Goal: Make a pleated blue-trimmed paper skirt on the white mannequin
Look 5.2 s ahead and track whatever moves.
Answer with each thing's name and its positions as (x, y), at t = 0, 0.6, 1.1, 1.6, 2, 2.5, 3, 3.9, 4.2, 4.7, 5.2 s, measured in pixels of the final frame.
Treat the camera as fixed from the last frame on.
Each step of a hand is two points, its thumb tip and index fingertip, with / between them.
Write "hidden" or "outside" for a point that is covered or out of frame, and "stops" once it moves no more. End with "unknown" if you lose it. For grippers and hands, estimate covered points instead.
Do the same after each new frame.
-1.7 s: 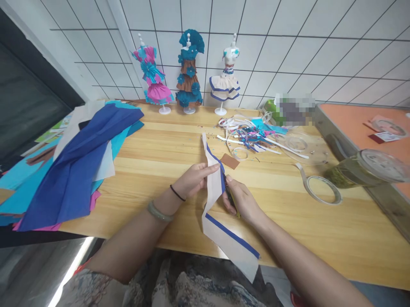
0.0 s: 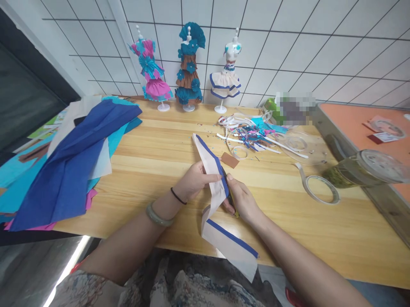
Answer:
white paper strip with blue trim: (217, 196) (216, 196) (218, 196) (218, 198) (219, 197) (217, 197) (216, 198) (223, 206) stops
left hand: (225, 178)/(223, 163) (226, 178)/(223, 165) (226, 178)/(221, 168) (219, 170)/(217, 164) (220, 171)/(215, 162) (218, 169)/(213, 160) (219, 170)/(214, 159) (228, 179)/(224, 165) stops
right hand: (229, 173)/(229, 207) (227, 174)/(228, 204) (227, 175)/(227, 199) (224, 177)/(223, 197) (224, 177)/(224, 197) (227, 175)/(227, 200) (226, 176)/(230, 206) (229, 172)/(227, 199) (229, 172)/(228, 200) (229, 171)/(227, 196) (228, 173)/(226, 193)

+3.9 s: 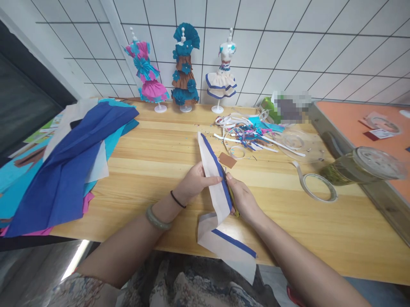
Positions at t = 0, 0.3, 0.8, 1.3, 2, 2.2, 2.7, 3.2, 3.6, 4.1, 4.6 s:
white paper strip with blue trim: (220, 206) (221, 206) (221, 204) (221, 203) (219, 204) (219, 204) (221, 205) (212, 206) (218, 206) (220, 207) (223, 215)
left hand: (225, 180)/(221, 165) (226, 179)/(221, 167) (225, 179)/(220, 164) (226, 179)/(219, 165) (217, 170)/(212, 157) (217, 170)/(212, 156) (218, 170)/(211, 156) (217, 170)/(211, 156) (218, 172)/(211, 155) (218, 172)/(210, 155) (220, 176)/(214, 161)
right hand: (226, 172)/(225, 200) (226, 172)/(225, 201) (226, 172)/(224, 197) (225, 173)/(223, 194) (221, 178)/(220, 192) (222, 178)/(220, 192) (223, 176)/(220, 192) (225, 175)/(221, 198) (223, 175)/(217, 192) stops

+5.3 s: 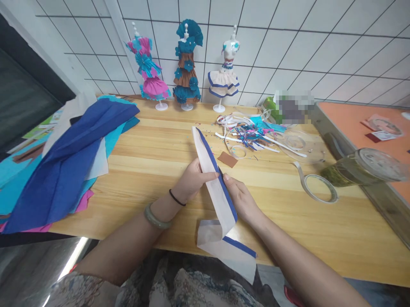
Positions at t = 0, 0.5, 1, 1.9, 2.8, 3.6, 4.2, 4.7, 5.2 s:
white paper strip with blue trim: (224, 215) (223, 217) (224, 218) (225, 220) (224, 223) (229, 230) (228, 231) (228, 232) (229, 234)

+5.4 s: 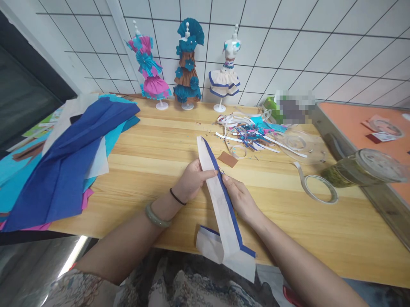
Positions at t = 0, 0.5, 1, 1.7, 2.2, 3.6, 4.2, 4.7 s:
white paper strip with blue trim: (229, 236) (230, 239) (230, 239) (229, 242) (229, 247) (233, 254) (233, 254) (233, 259)
left hand: (221, 173)/(217, 163) (222, 174)/(219, 166) (223, 174)/(219, 165) (216, 164)/(214, 161) (216, 168)/(212, 158) (218, 171)/(215, 162) (219, 170)/(215, 160) (220, 174)/(217, 162)

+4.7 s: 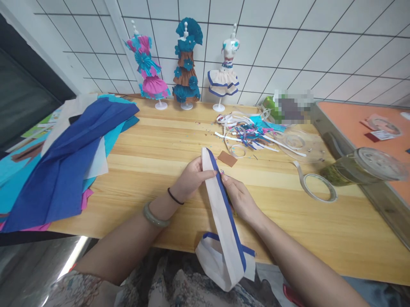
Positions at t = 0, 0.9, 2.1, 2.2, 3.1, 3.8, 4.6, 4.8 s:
white paper strip with blue trim: (233, 258) (236, 264) (233, 264) (235, 265) (235, 270) stops
left hand: (220, 173)/(217, 161) (224, 176)/(220, 166) (217, 168)/(212, 160) (217, 168)/(211, 158) (220, 172)/(214, 156) (219, 171)/(214, 157) (219, 168)/(216, 170) (221, 169)/(217, 172)

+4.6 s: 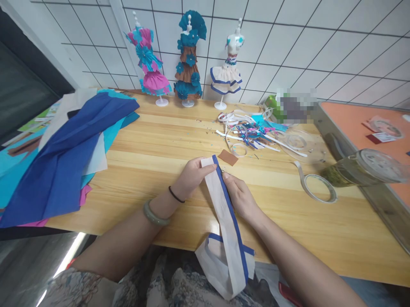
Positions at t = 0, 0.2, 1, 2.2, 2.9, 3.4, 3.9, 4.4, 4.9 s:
white paper strip with blue trim: (236, 271) (235, 271) (236, 275) (236, 277) (237, 277) (237, 277) (237, 277) (234, 271) (231, 265)
right hand: (223, 173)/(219, 186) (224, 173)/(221, 186) (225, 172)/(220, 184) (224, 172)/(221, 185) (225, 173)/(221, 185) (225, 172)/(222, 185) (228, 171)/(226, 191) (230, 172)/(224, 185) (232, 174)/(228, 188)

